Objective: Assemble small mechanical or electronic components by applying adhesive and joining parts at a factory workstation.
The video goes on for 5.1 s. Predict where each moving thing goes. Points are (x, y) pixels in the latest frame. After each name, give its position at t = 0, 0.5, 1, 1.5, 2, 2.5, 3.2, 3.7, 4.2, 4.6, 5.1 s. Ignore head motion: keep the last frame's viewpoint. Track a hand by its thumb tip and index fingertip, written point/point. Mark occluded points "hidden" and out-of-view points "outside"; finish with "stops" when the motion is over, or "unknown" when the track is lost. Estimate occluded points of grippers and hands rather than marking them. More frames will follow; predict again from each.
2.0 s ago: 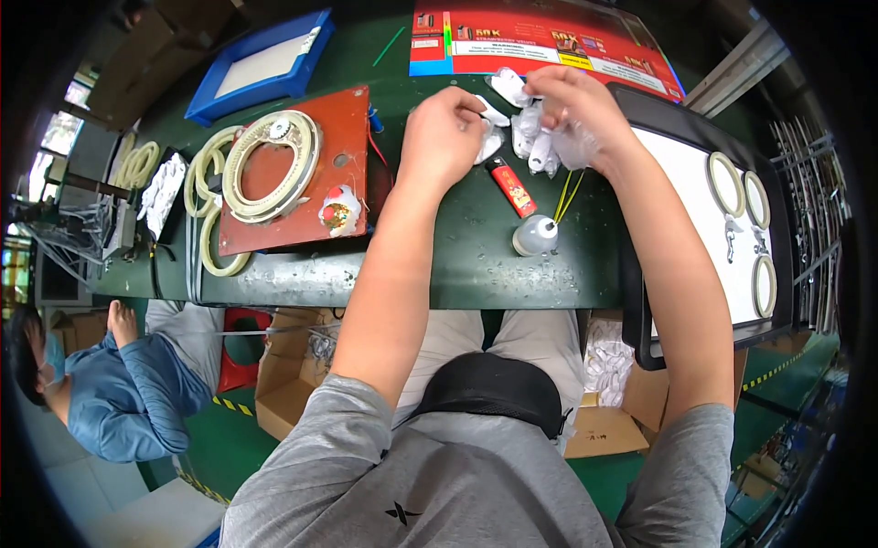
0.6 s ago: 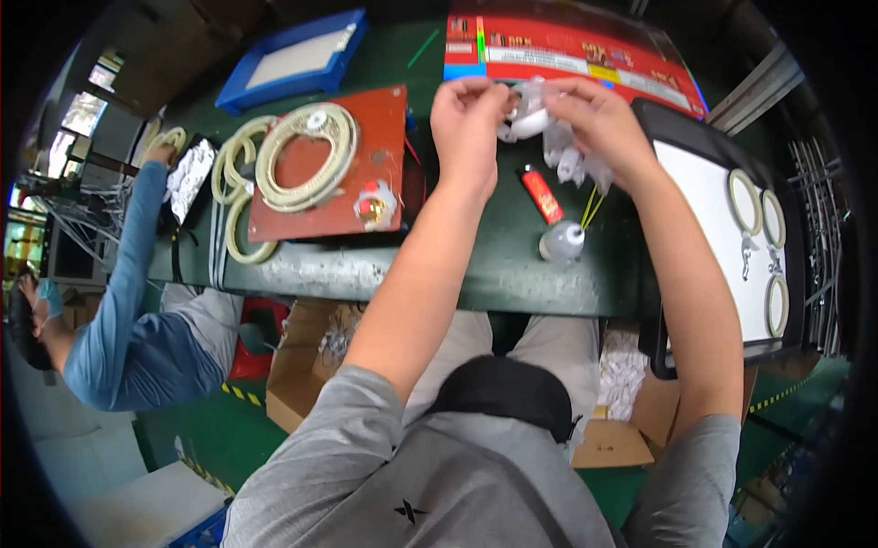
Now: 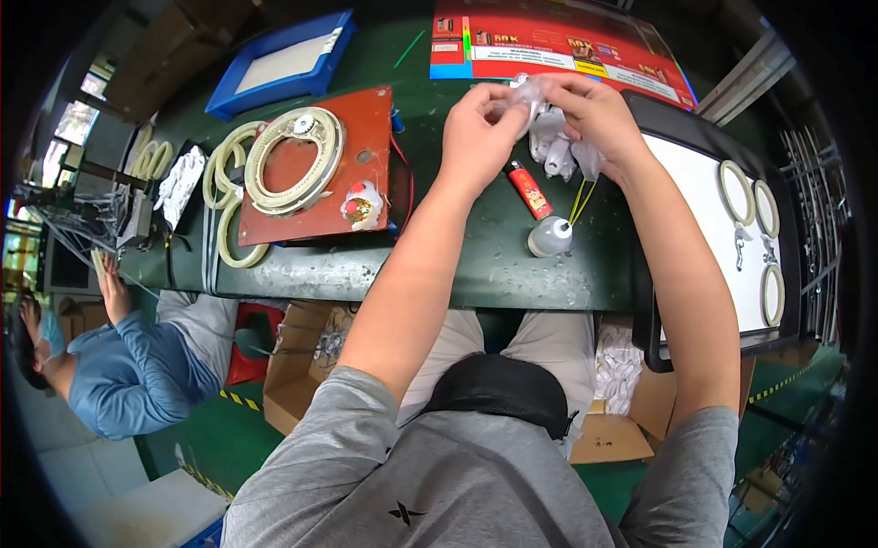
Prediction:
bunch of clear plastic bags: (576, 140) (584, 145) (591, 145) (568, 159) (589, 123) (583, 139) (568, 109) (579, 93) (571, 113) (555, 119) (565, 121)
white plastic tab: hidden hidden hidden hidden hidden hidden hidden hidden (518, 110) (505, 114) (429, 186)
white plastic tab: (524, 96) (528, 97) (529, 108) (501, 115) hidden hidden hidden hidden hidden hidden hidden
white plastic tab: hidden hidden hidden hidden hidden (526, 96) (506, 87) (507, 113) hidden hidden hidden
left hand: (523, 109)/(518, 97) (526, 113)/(523, 100) (530, 103)/(522, 103) (502, 83)/(491, 71) (541, 147)/(537, 120) (513, 93)/(509, 87) (517, 85)/(526, 103) (482, 79)/(490, 116) (503, 81)/(487, 86) (502, 78)/(493, 76) (535, 147)/(535, 123)
right hand: (547, 86)/(537, 83) (552, 73)/(541, 78) (571, 64)/(556, 74) (516, 129)/(505, 95) (574, 70)/(569, 69) (543, 81)/(536, 90) (535, 87)/(526, 87) (553, 69)/(551, 75) (542, 84)/(544, 85) (513, 111)/(507, 99) (547, 117)/(564, 100)

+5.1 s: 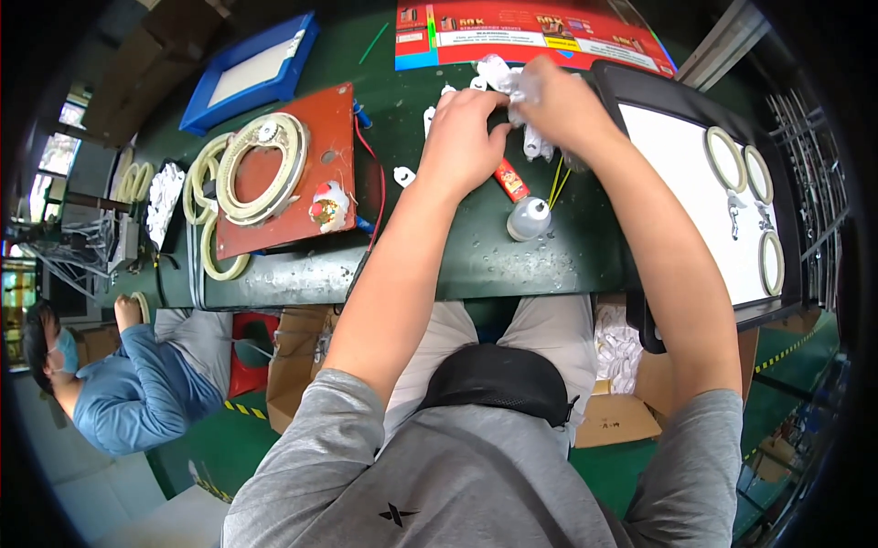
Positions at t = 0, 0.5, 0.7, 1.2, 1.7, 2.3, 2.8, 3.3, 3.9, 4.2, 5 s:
bunch of clear plastic bags: (538, 99) (532, 84) (529, 74) (542, 71) (548, 68) (538, 77) (562, 82) (562, 104) (547, 64) (540, 71) (552, 81)
white plastic tab: hidden hidden hidden hidden hidden hidden hidden hidden (494, 68) (474, 69) hidden
left hand: (507, 128)/(505, 104) (509, 118)/(492, 76) (496, 92)/(475, 65) (465, 78)/(455, 76) (463, 81)/(452, 87) (497, 114)/(485, 82) (494, 97)/(492, 91) (491, 122)/(491, 120) (499, 90)/(484, 65) (450, 69)/(455, 56) (465, 92)/(464, 76)
right hand: (517, 96)/(535, 77) (508, 108)/(516, 97) (495, 85)/(499, 76) (498, 70)/(509, 62) (509, 60)/(525, 52) (520, 44)/(524, 41) (550, 30)/(542, 47) (531, 105)/(539, 84) (510, 54)/(506, 50) (499, 71)/(502, 59) (545, 29)/(539, 41)

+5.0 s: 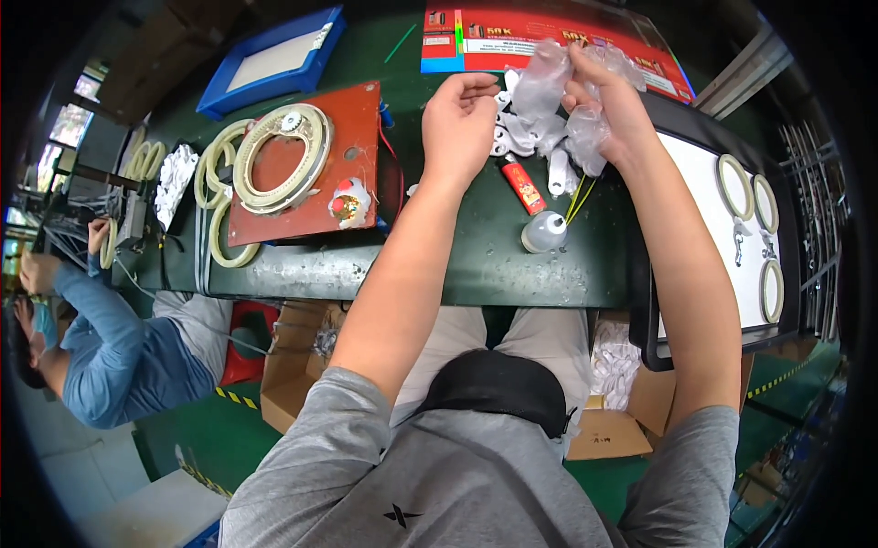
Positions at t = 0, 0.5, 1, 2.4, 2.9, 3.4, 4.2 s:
bunch of clear plastic bags: (576, 99) (571, 82) (538, 70) (565, 76) (564, 74) (561, 69) (582, 72)
left hand: (491, 101)/(491, 85) (523, 133)/(515, 126) (517, 101)/(482, 64) (518, 96)/(512, 82) (482, 68)/(479, 72) (521, 105)/(530, 93) (500, 89)/(503, 71)
right hand: (574, 47)/(567, 58) (538, 74)/(538, 59) (516, 75)/(519, 71) (534, 60)/(537, 69) (548, 45)/(547, 56) (527, 46)/(535, 46) (560, 36)/(559, 50)

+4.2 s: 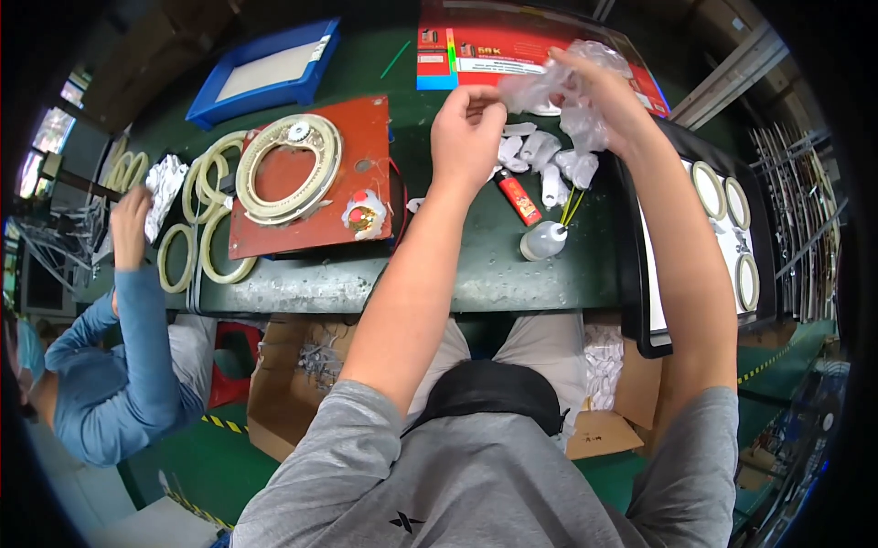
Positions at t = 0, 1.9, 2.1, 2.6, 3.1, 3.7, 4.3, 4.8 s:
bunch of clear plastic bags: (573, 93) (575, 125) (561, 131) (583, 114) (560, 144) (570, 126) (570, 129) (547, 144)
left hand: (500, 108)/(502, 91) (514, 121)/(504, 124) (486, 121)/(475, 123) (515, 136)/(511, 118) (516, 156)/(519, 139) (516, 136)/(514, 114) (506, 108)/(492, 94) (508, 112)/(489, 98)
right hand: (556, 59)/(553, 72) (563, 91)/(557, 91) (557, 100)/(555, 97) (589, 71)/(567, 72) (553, 122)/(550, 100) (547, 108)/(544, 105) (536, 110)/(528, 101) (511, 151)/(501, 123)

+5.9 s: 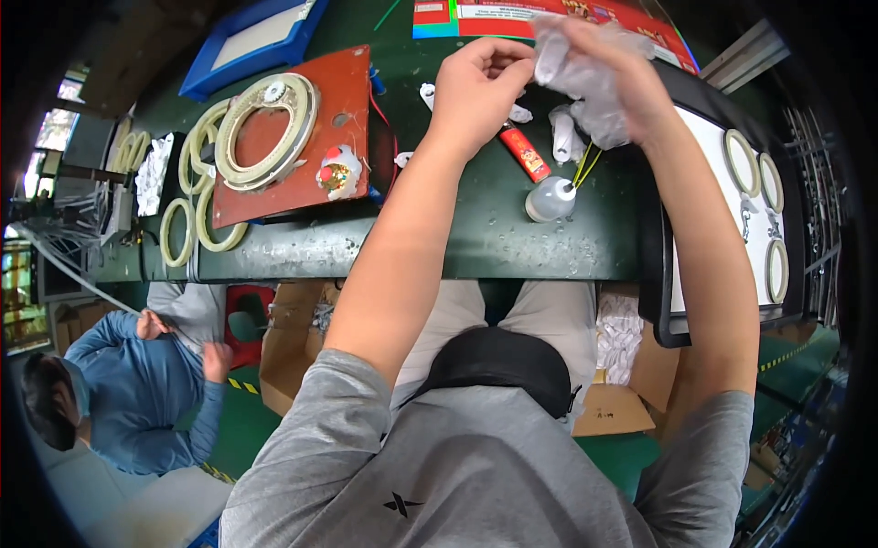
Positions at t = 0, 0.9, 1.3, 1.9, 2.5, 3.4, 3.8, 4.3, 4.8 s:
bunch of clear plastic bags: (590, 79) (595, 120) (594, 90) (580, 83) (588, 84) (597, 78) (607, 119) (599, 93) (591, 98)
white plastic tab: hidden hidden (550, 85) (510, 49) (519, 78) (481, 157) stops
left hand: (534, 67)/(530, 51) (533, 111)/(537, 96) (538, 78)/(541, 68) (529, 57)/(516, 42) (507, 38)/(494, 30) (535, 73)/(526, 56) (528, 92)/(528, 83) (545, 95)/(542, 69) (536, 100)/(536, 83)
right hand: (574, 25)/(542, 21) (557, 129)/(572, 100) (556, 62)/(561, 71) (545, 53)/(546, 48) (553, 49)/(553, 39) (583, 26)/(569, 30) (591, 109)/(581, 84) (594, 76)/(582, 56) (592, 99)/(582, 87)

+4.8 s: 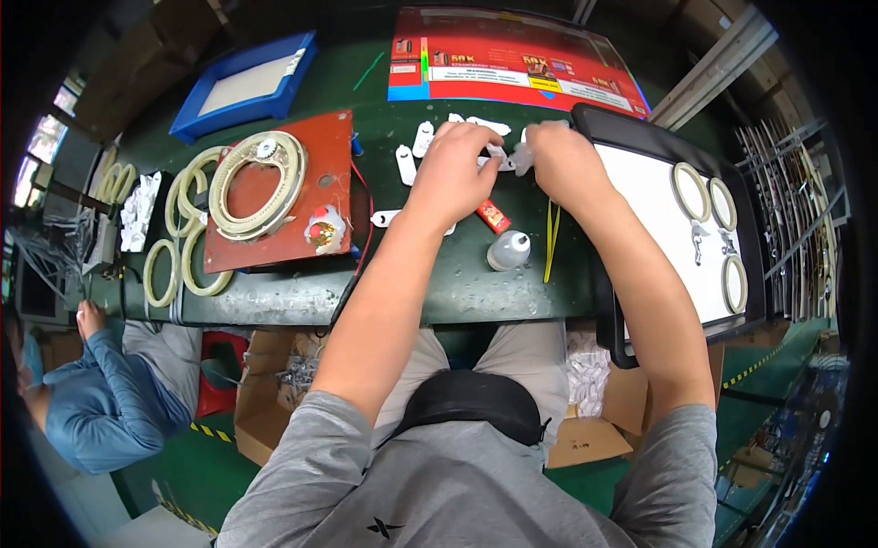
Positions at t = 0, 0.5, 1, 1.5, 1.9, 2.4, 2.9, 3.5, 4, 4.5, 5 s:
bunch of clear plastic bags: (546, 153) (537, 142) (535, 142) (534, 142) (526, 137) (562, 152) (544, 159) (542, 150) (539, 138) (534, 147) (544, 143)
white plastic tab: hidden (491, 135) (479, 113) (487, 126) hidden hidden hidden hidden hidden hidden hidden
left hand: (496, 160)/(496, 144) (500, 143)/(500, 122) (474, 109)/(482, 104) (475, 114)/(472, 110) (451, 112)/(448, 109) (471, 145)/(474, 133) (479, 145)/(480, 132) (493, 158)/(496, 149) (500, 131)/(494, 112) (493, 129)/(481, 123) (489, 121)/(477, 143)
right hand: (547, 155)/(538, 144) (511, 105)/(512, 102) (504, 117)/(508, 119) (505, 118)/(510, 118) (512, 115)/(515, 113) (543, 125)/(553, 110) (550, 184)/(544, 169) (538, 165)/(541, 146) (514, 116)/(520, 110) (505, 126)/(506, 113) (523, 105)/(525, 107)

